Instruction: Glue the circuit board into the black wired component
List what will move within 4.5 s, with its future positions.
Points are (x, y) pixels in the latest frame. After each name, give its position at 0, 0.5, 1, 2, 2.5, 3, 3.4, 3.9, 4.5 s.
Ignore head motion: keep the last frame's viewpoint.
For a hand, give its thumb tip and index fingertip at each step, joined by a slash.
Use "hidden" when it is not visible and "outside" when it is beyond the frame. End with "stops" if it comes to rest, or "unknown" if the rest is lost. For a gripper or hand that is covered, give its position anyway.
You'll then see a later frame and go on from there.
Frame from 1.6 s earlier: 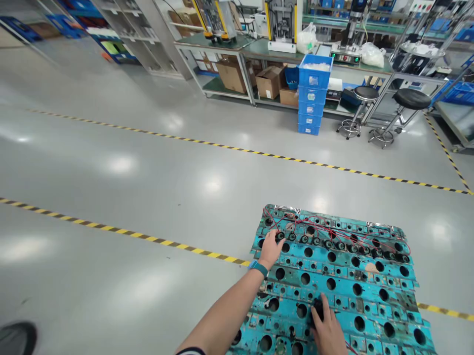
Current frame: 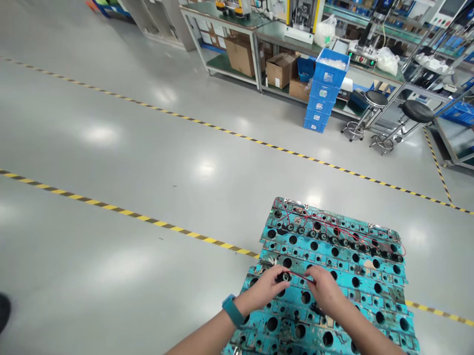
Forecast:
black component with red wire: (284, 277) (274, 260) (270, 226) (280, 224) stops
black component with red wire: (318, 310) (318, 310) (318, 310) (318, 310) (340, 323) (369, 340) (383, 345) (394, 290) (389, 277)
left hand: (289, 284)/(291, 276) (281, 265)/(279, 258) (274, 227)/(274, 221) (283, 227)/(278, 218) (316, 314)/(322, 302) (386, 352)/(368, 333) outside/(391, 331) (381, 281)/(379, 274) (376, 263)/(371, 257)
right hand: (310, 282)/(303, 276) (310, 228)/(310, 229) (291, 209)/(288, 210) (349, 305)/(348, 297) (349, 341)/(345, 333) outside/(384, 340) outside/(389, 344) (400, 294)/(394, 282) (396, 282)/(390, 271)

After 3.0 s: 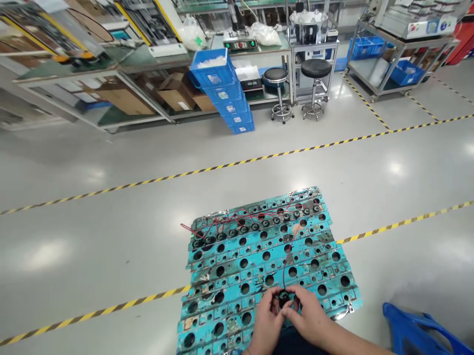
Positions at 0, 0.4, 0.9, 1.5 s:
black component with red wire: (284, 298) (299, 292) (322, 238) (321, 229)
left hand: (287, 301)/(280, 294) (305, 303)/(292, 281) (296, 241)/(297, 235) (303, 224)/(301, 221)
right hand: (285, 315)/(283, 294) (300, 304)/(297, 291) (321, 239)/(318, 232) (322, 230)/(318, 224)

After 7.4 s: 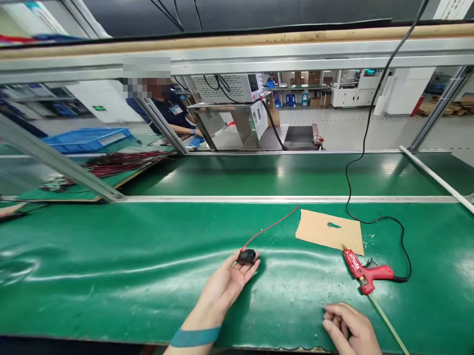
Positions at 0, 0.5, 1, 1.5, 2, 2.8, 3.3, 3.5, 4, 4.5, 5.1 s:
black wired component with green circuit board: (247, 256) (256, 248) (270, 298) (241, 309) (242, 285) (209, 309) (223, 305) (220, 309) (221, 303) (236, 293) (257, 265)
red hot glue gun: (363, 271) (363, 271) (363, 271) (363, 271) (363, 271) (363, 271) (363, 271) (363, 271) (363, 271) (363, 271) (359, 262)
left hand: (240, 253)/(243, 249) (250, 241)/(254, 236) (271, 278)/(277, 278) (239, 321)/(250, 291) (248, 267)/(264, 266) (218, 290)/(224, 307) (229, 311)/(237, 303) (231, 299)/(234, 301) (228, 289)/(234, 292) (243, 274)/(252, 285) (255, 243)/(263, 252)
right hand: (327, 323)/(322, 313) (324, 320)/(322, 314) (290, 289)/(287, 259) (248, 272)/(243, 276) (365, 268)/(364, 256) (226, 295)/(232, 293) (229, 290)/(231, 298) (228, 290)/(230, 298) (232, 289)/(230, 295) (369, 259)/(352, 245) (366, 271)/(359, 258)

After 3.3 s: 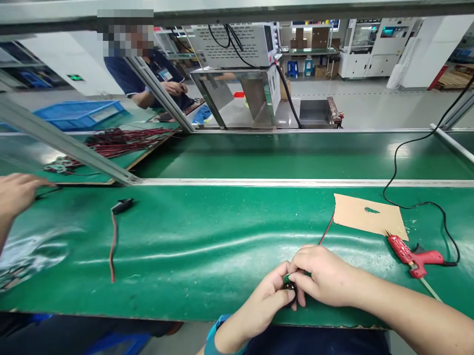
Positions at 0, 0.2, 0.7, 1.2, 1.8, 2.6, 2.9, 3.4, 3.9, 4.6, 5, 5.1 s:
black wired component with green circuit board: (290, 290) (288, 293) (288, 288) (294, 277) (308, 250) (320, 252) (324, 254) (324, 259) stops
red hot glue gun: (411, 257) (411, 257) (411, 257) (411, 257) (406, 247) (371, 250) (365, 259) (358, 261) stops
left hand: (296, 295)/(300, 287) (295, 284)/(297, 285) (293, 275)/(295, 277) (300, 259)/(305, 268) (302, 228)/(311, 237) (314, 223)/(326, 238) (319, 223)/(332, 242) (321, 226)/(335, 247) (322, 227)/(337, 253) stops
right hand: (294, 276)/(299, 284) (293, 276)/(298, 283) (295, 275)/(294, 280) (424, 246)/(404, 231) (416, 256)/(407, 244) (376, 267)/(360, 248) (370, 275)/(359, 265) (367, 276)/(360, 271) (365, 275)/(362, 276) (366, 271)/(363, 274) (366, 270)/(367, 276) (367, 270)/(367, 276)

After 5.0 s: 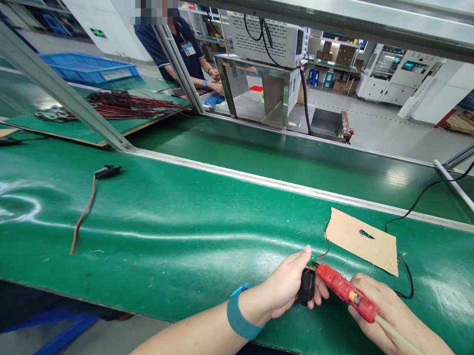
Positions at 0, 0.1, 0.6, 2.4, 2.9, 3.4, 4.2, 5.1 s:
black wired component with green circuit board: (307, 284) (307, 284) (307, 283) (294, 269) (288, 278) (279, 293) (278, 299) (281, 301)
red hot glue gun: (347, 293) (347, 293) (346, 292) hidden (394, 280) (396, 286) stops
left hand: (317, 247)/(324, 278) (317, 248)/(323, 276) (315, 247)/(322, 272) (302, 237)/(303, 248) (294, 250)/(300, 251) (282, 272)/(287, 257) (278, 298)/(285, 258) (283, 303)/(287, 255)

